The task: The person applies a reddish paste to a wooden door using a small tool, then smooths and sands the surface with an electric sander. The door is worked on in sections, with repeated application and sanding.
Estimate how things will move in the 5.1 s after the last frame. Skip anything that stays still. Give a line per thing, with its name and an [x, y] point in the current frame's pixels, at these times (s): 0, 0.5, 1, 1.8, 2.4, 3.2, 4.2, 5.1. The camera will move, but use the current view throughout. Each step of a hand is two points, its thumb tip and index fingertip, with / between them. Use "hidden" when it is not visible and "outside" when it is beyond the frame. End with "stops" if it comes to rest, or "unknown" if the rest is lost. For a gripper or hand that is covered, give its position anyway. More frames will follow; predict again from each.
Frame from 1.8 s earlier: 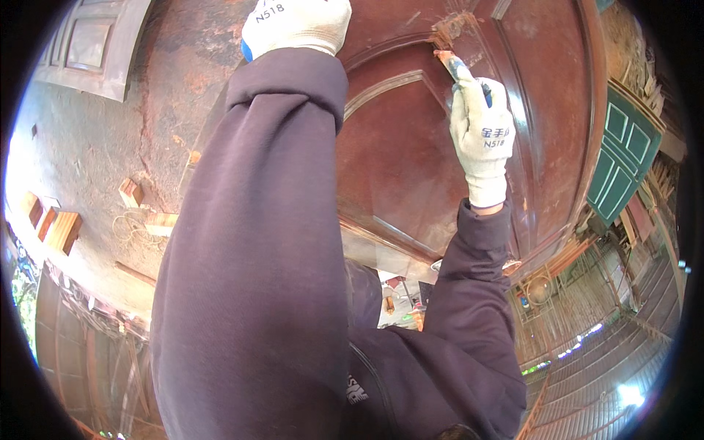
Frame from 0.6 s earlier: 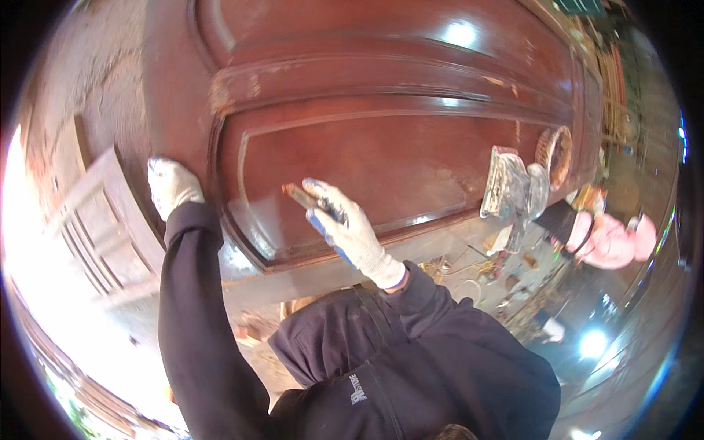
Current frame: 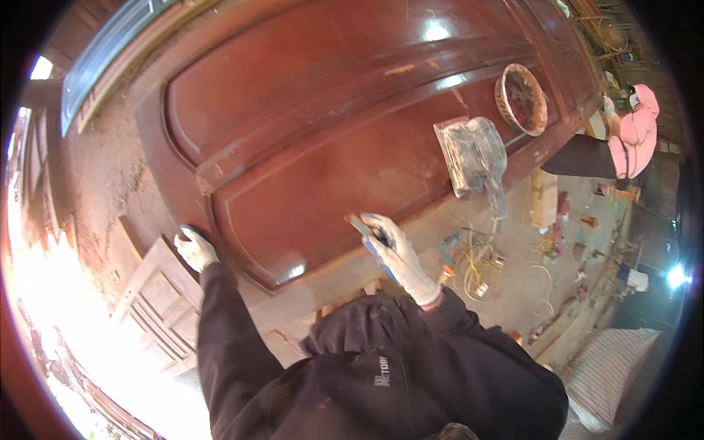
small metal putty scraper: [361, 227] [378, 185] [374, 130] [405, 124] [405, 119] [399, 103] [264, 233] [224, 277]
left hand: [182, 229]/[178, 236] [300, 197]/[269, 187] [294, 201]/[268, 190] [321, 198]/[290, 187] [323, 193]/[290, 182] [320, 179]/[285, 170] [218, 278]/[222, 277] [215, 272]/[231, 273]
right hand: [368, 239]/[365, 220] [383, 195]/[389, 175] [371, 141]/[387, 120] [400, 132]/[406, 117] [400, 128]/[405, 114] [399, 113]/[400, 102] [275, 239]/[262, 225] [234, 283]/[225, 274]

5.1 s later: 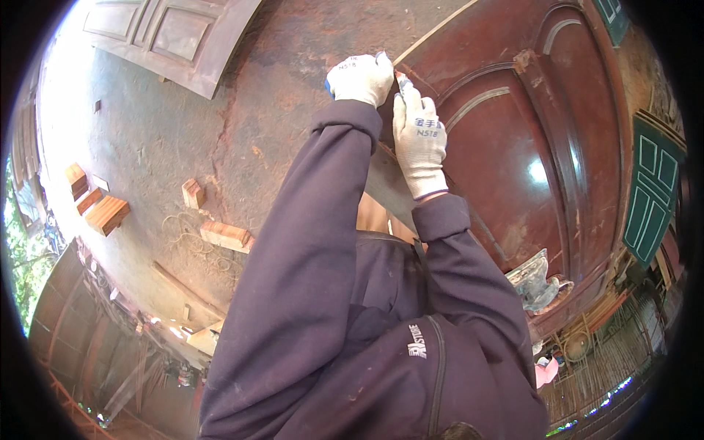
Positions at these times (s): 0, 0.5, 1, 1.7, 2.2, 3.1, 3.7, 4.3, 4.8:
small metal putty scraper: [401, 80] [404, 74] [421, 85] [420, 93] [406, 86] [423, 101] [426, 105] [419, 97] [458, 158]
left hand: [381, 55]/[370, 72] [378, 55]/[367, 71] [379, 54]/[367, 69] [375, 55]/[361, 68] [375, 55]/[362, 67] [374, 53]/[363, 65] [374, 53]/[362, 65] [373, 55]/[362, 66] [361, 62]/[344, 63]
right hand: [399, 99]/[404, 80] [398, 95]/[405, 77] [411, 103]/[421, 86] [415, 109]/[424, 92] [400, 99]/[409, 82] [419, 117]/[428, 98] [420, 121]/[429, 103] [419, 110]/[424, 93] [452, 169]/[470, 148]

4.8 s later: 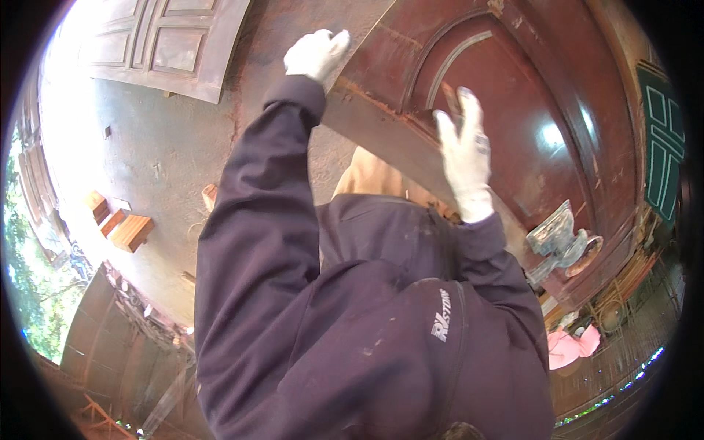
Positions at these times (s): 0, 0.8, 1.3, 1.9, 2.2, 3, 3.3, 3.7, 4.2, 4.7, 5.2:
small metal putty scraper: [452, 102] [467, 191] [465, 180] [387, 122] [382, 127] [382, 121] [382, 121] [383, 125] [380, 127] [379, 136] [488, 203]
left hand: [345, 35]/[332, 40] [395, 172]/[384, 133] [413, 189]/[413, 150] [292, 89]/[315, 86] [295, 87]/[315, 88] [296, 86]/[311, 87] [295, 85]/[312, 87] [295, 88]/[310, 90] [294, 87]/[309, 88] [293, 84]/[307, 86] [268, 75]/[263, 79]
right hand: [447, 113]/[462, 92] [466, 201]/[472, 183] [465, 191]/[470, 173] [392, 140]/[394, 123] [384, 147]/[383, 125] [381, 141]/[383, 121] [382, 142]/[386, 122] [381, 147]/[382, 124] [380, 148]/[380, 125] [381, 158]/[380, 134] [478, 217]/[496, 201]

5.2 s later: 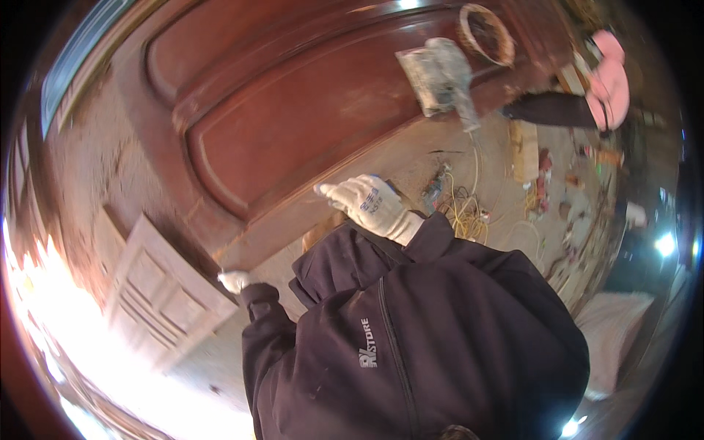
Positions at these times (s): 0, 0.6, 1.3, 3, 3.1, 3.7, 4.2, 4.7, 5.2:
small metal putty scraper: [320, 195] [432, 167] [519, 161] [528, 91] [528, 91] [512, 43] [507, 33] stops
left hand: [226, 268]/[228, 271] [229, 269]/[220, 270] [462, 171]/[446, 147] [457, 175]/[444, 169] [461, 170]/[449, 164] [441, 68]/[430, 59] [441, 69]/[432, 55] [447, 64]/[435, 53] [451, 60]/[443, 47]
right hand: [335, 205]/[319, 188] [434, 180]/[435, 168] [523, 176]/[523, 165] [533, 96]/[534, 97] [533, 96]/[533, 98] [517, 48]/[516, 49] [507, 36]/[510, 37] stops

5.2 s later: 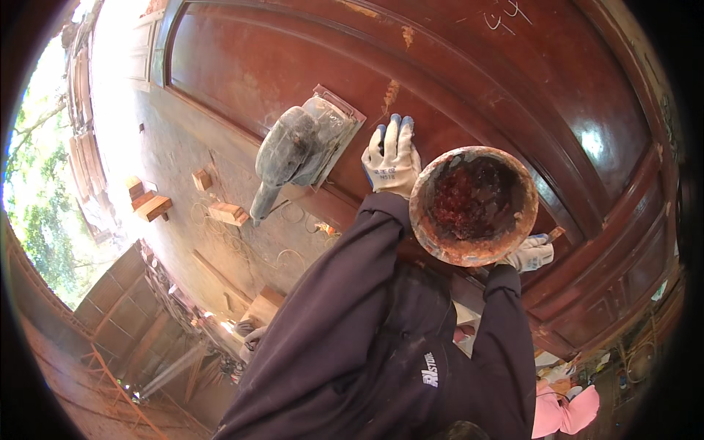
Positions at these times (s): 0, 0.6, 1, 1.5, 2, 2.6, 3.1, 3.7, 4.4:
small metal putty scraper: [554, 234] [547, 233] [537, 229] [530, 222] [527, 214] [529, 210] [529, 211] [538, 214] [553, 262]
round bowl of reddish paste: [473, 206] [473, 206] [473, 206] [473, 206] [473, 206] [473, 206] [473, 206] [471, 202] [552, 258]
left hand: [407, 145]/[408, 120] [399, 145]/[401, 121] [387, 139]/[386, 119] [382, 143]/[374, 123] [377, 156]/[370, 132] [365, 151]/[357, 122] [348, 140]/[342, 113] [368, 153]/[378, 135] [488, 176]/[473, 153]
right hand: [544, 235]/[545, 241] [537, 236]/[540, 240] [530, 231]/[533, 236] [521, 225]/[526, 231] [518, 218]/[522, 225] [520, 215]/[524, 223] [519, 216]/[524, 224] [529, 219]/[529, 226] [557, 270]/[561, 266]

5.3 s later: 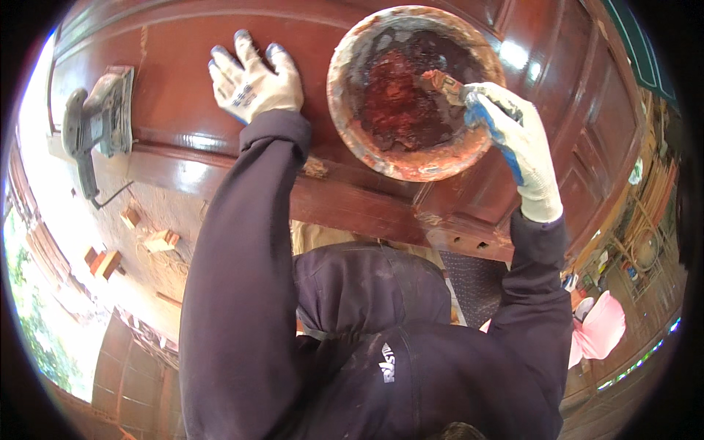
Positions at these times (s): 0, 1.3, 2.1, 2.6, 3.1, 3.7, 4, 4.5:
small metal putty scraper: [449, 87] [498, 54] [500, 49] [507, 52] [497, 58] [493, 56] [500, 56] [510, 71]
left hand: [277, 46]/[242, 32] [254, 57]/[226, 42] [258, 55]/[230, 39] [258, 56]/[229, 40] [260, 54]/[232, 38] [262, 54]/[235, 37] stops
right hand: [475, 105]/[462, 93] [512, 68]/[510, 53] [519, 60]/[509, 44] [524, 62]/[508, 44] [526, 71]/[507, 53] [522, 70]/[501, 53] [529, 65]/[506, 52] [534, 76]/[510, 59]

